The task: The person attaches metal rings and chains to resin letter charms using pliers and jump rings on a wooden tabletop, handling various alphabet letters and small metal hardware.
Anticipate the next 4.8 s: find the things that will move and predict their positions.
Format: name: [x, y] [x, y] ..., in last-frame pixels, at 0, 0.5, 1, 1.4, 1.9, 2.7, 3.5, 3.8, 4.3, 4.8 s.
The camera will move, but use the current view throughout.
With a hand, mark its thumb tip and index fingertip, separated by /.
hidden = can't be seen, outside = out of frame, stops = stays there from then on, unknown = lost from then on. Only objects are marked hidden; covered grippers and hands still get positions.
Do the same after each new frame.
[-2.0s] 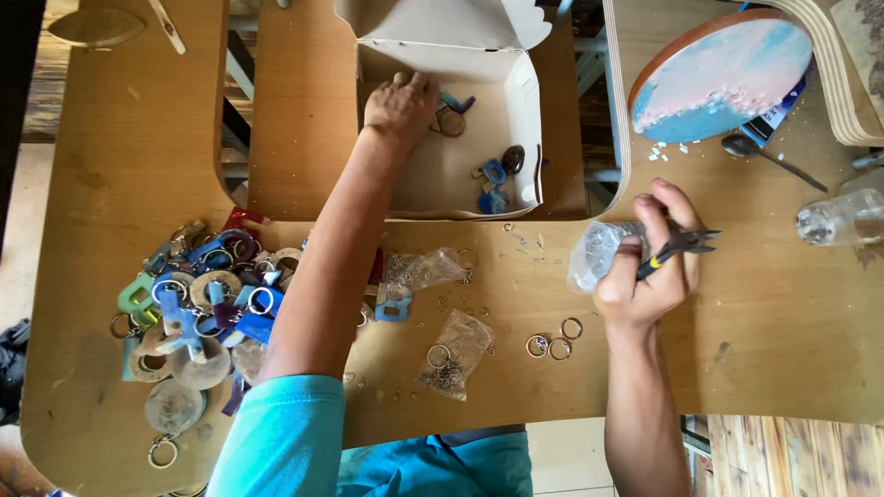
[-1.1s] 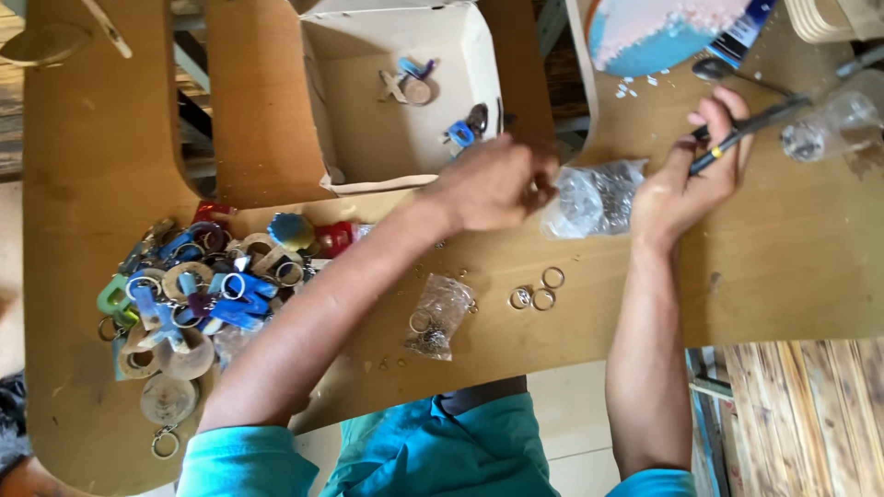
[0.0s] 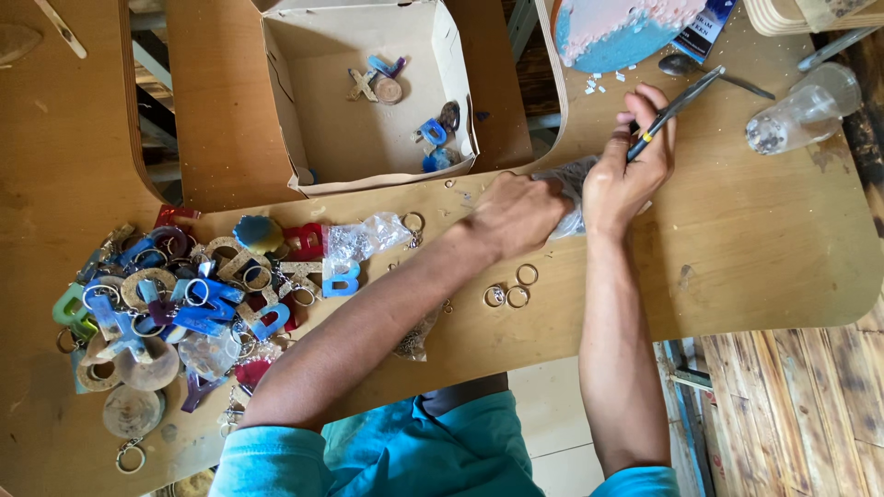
black and yellow pliers: [666, 116] [667, 117] [663, 115] [662, 109] [502, 179] [510, 176] [449, 233] [444, 232] [444, 233] [424, 241]
gold and blue resin letter charm: hidden hidden hidden hidden [350, 228] [367, 240] hidden hidden [376, 261] [329, 240]
metal key ring with chain: hidden hidden hidden [545, 205] [446, 218] [438, 221] hidden hidden hidden [375, 247]
left hand: [538, 214]/[546, 220] [539, 213]/[540, 225] [540, 212]/[541, 214] [532, 201]/[543, 193] [419, 225]/[423, 211] [409, 241]/[407, 230] [415, 255]/[408, 253] [412, 268]/[398, 267] [402, 269]/[403, 267] [367, 243]/[360, 242]
right hand: [621, 139]/[622, 100] [625, 126]/[627, 100] [619, 127]/[620, 104] [617, 125]/[622, 101] [459, 234]/[457, 200] [464, 219]/[461, 209] [415, 250]/[418, 248] [410, 266]/[412, 258] [410, 266]/[410, 260] [430, 243]/[406, 235]

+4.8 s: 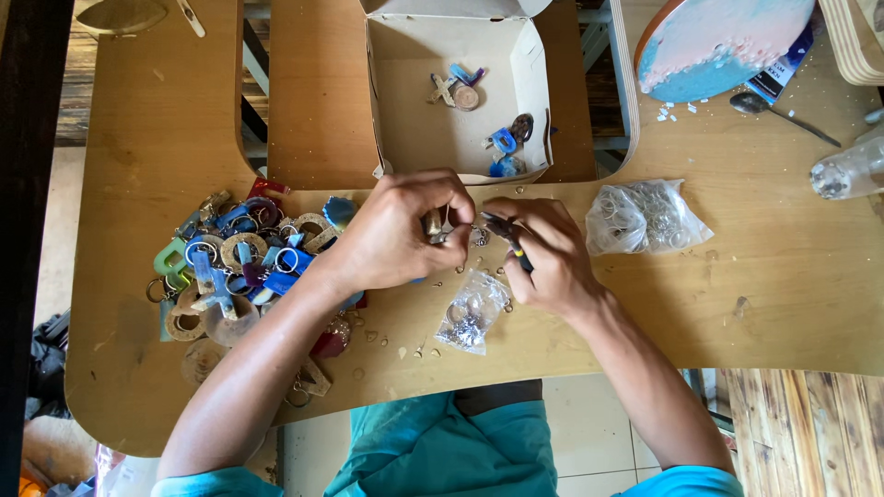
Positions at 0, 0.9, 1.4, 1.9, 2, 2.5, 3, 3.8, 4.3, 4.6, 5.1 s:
black and yellow pliers: [510, 239] [508, 245] [514, 249] [512, 241] [513, 241] [515, 247] [518, 253] [505, 260] stops
gold and blue resin letter charm: [437, 225] [435, 228] [436, 229] [436, 234] [436, 239] [442, 245] [449, 234] [459, 215] [465, 221] stops
metal key ring with chain: [478, 236] [474, 240] [478, 242] [478, 240] [478, 241] [478, 246] [477, 252] [461, 265] stops
left hand: [470, 232]/[466, 230] [471, 229]/[468, 231] [475, 240]/[469, 237] [474, 237]/[472, 230] [474, 234]/[473, 229] [476, 237]/[473, 237] [444, 234]/[461, 206] [469, 191]/[470, 177] [475, 194]/[471, 186] stops
right hand: [514, 242]/[494, 231] [525, 243]/[522, 257] [537, 243]/[522, 253] [527, 236]/[519, 245] [528, 236]/[518, 245] [542, 238]/[528, 248] [540, 239]/[525, 255] [515, 245]/[516, 262] stops

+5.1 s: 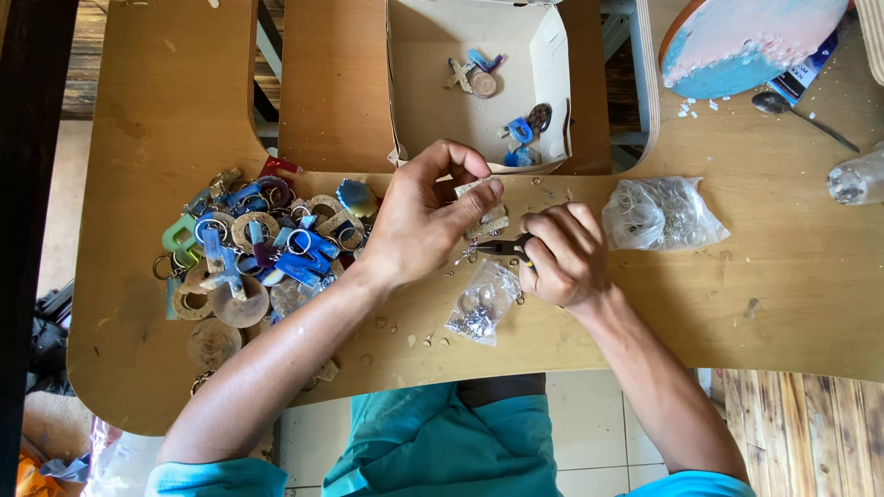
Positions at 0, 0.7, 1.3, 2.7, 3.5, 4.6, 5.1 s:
black and yellow pliers: [515, 248] [532, 243] [552, 257] [577, 250] [578, 256] [577, 202] [588, 253]
gold and blue resin letter charm: [483, 210] [468, 179] [500, 210] [504, 213] [512, 224] stops
left hand: [497, 185]/[488, 172] [477, 156]/[470, 140] [503, 198]/[496, 194] [510, 201]/[499, 201] [516, 210]/[506, 213] [517, 229]/[505, 206] [515, 215]/[511, 205]
right hand: [529, 233]/[527, 251] [532, 236]/[523, 248] [509, 240]/[514, 237] [527, 235]/[531, 231] [539, 250]/[541, 243] [540, 229]/[537, 236] [533, 241]/[535, 235]

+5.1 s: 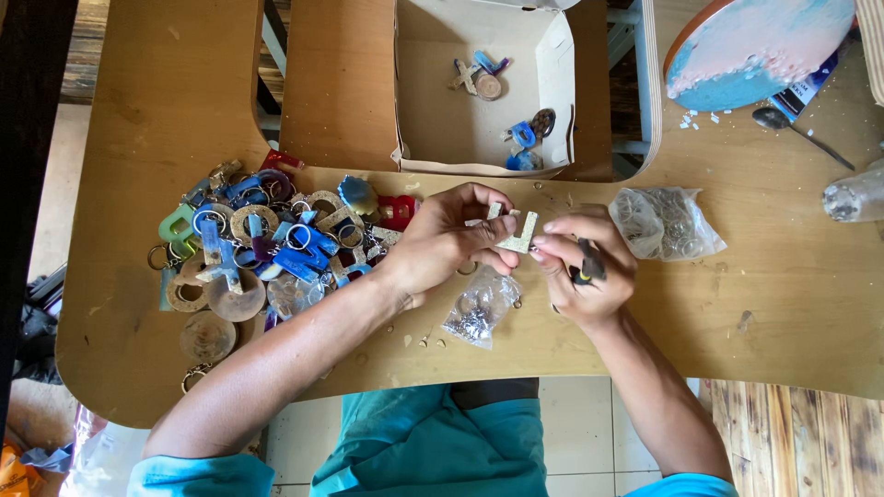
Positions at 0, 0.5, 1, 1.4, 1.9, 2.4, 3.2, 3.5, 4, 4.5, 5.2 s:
black and yellow pliers: [588, 262] [558, 316] [576, 222] [585, 262] [578, 250] [555, 295] [576, 221] [506, 248] [484, 243] [459, 238] [476, 229]
gold and blue resin letter charm: [512, 229] [515, 244] [507, 226] [505, 224] [508, 233] [505, 233] [501, 222] [455, 160] [441, 153] [440, 151] [430, 161]
left hand: [517, 221]/[513, 210] [520, 233]/[520, 223] [513, 230]/[510, 210] [511, 218]/[509, 209] [516, 229]/[514, 216] [508, 219]/[507, 215] [503, 210]/[501, 200] [456, 145]/[476, 137] [441, 138]/[459, 125] [442, 137]/[459, 124] [434, 138]/[449, 137]
right hand: [534, 248]/[536, 242] [531, 261]/[532, 271] [528, 243]/[532, 242] [532, 242]/[534, 242] [535, 254]/[540, 253] [522, 250]/[525, 256] [541, 235]/[534, 233] [483, 253]/[487, 245] [471, 256]/[480, 248] [462, 250]/[468, 246] [474, 246]/[478, 244]

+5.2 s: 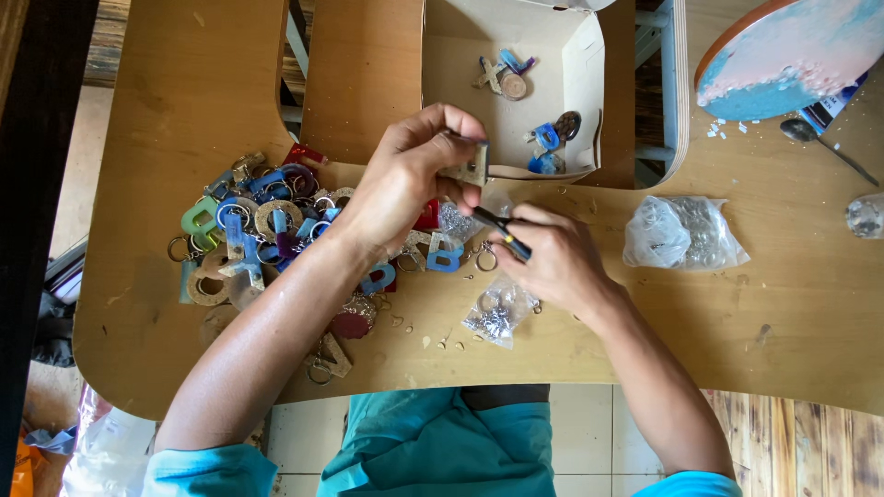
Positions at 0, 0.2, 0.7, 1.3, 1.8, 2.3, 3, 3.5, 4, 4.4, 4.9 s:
black and yellow pliers: [501, 231] [505, 226] [506, 230] [562, 212] [579, 203] [583, 202] [581, 206] [593, 207] [591, 231] [592, 222] [594, 206]
gold and blue resin letter charm: [467, 162] [468, 185] [475, 195] hidden hidden hidden hidden hidden hidden hidden [496, 227]
metal key ring with chain: [486, 258] [486, 258] [486, 258] [518, 266] [527, 252] [530, 254] [530, 248] [529, 241] [521, 250] [522, 247] [524, 239]
left hand: [473, 139]/[487, 138] [488, 141]/[487, 168] [498, 156]/[491, 180] [505, 255]/[509, 248] [527, 249]/[535, 246] [534, 251]/[538, 248] [526, 251]/[529, 246] [524, 244]/[529, 240] [525, 248]/[527, 245] [520, 249]/[526, 242] [511, 185]/[513, 202]
right hand: [499, 247]/[502, 246] [493, 253]/[496, 234] [500, 251]/[501, 247] [532, 265]/[531, 252] [545, 250]/[546, 237] [547, 254]/[549, 241] [545, 257]/[543, 239] [539, 244]/[543, 223] [532, 244]/[540, 233] [535, 247]/[541, 239] [540, 237]/[546, 231]

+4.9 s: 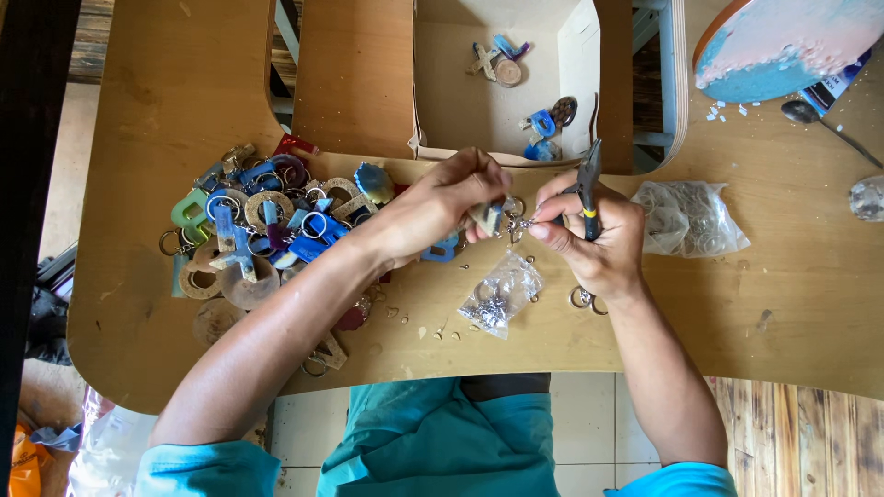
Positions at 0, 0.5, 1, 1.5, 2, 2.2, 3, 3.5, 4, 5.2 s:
black and yellow pliers: [587, 192] [582, 192] [578, 192] [609, 178] [594, 199] [589, 202] [540, 205] [542, 200] [540, 200] [533, 215]
gold and blue resin letter charm: [488, 215] [498, 199] [505, 205] [531, 214] hidden hidden hidden hidden hidden hidden
metal key ring with chain: [518, 228] [516, 230] [518, 226] [549, 202] [529, 217] [526, 221] [512, 218] stops
left hand: [501, 172]/[505, 190] [512, 179]/[513, 183] [518, 189]/[516, 189] [522, 231]/[527, 205] [525, 224]/[524, 214] [521, 222]/[519, 215] [513, 201]/[508, 195] stops
right hand: [533, 225]/[540, 218] [536, 229]/[538, 219] [526, 228]/[529, 218] [553, 202]/[555, 199] [533, 216]/[539, 210] [530, 218]/[537, 213] [564, 206]/[536, 169] [563, 204]/[537, 171] [560, 200]/[532, 183] [539, 208]/[529, 223]

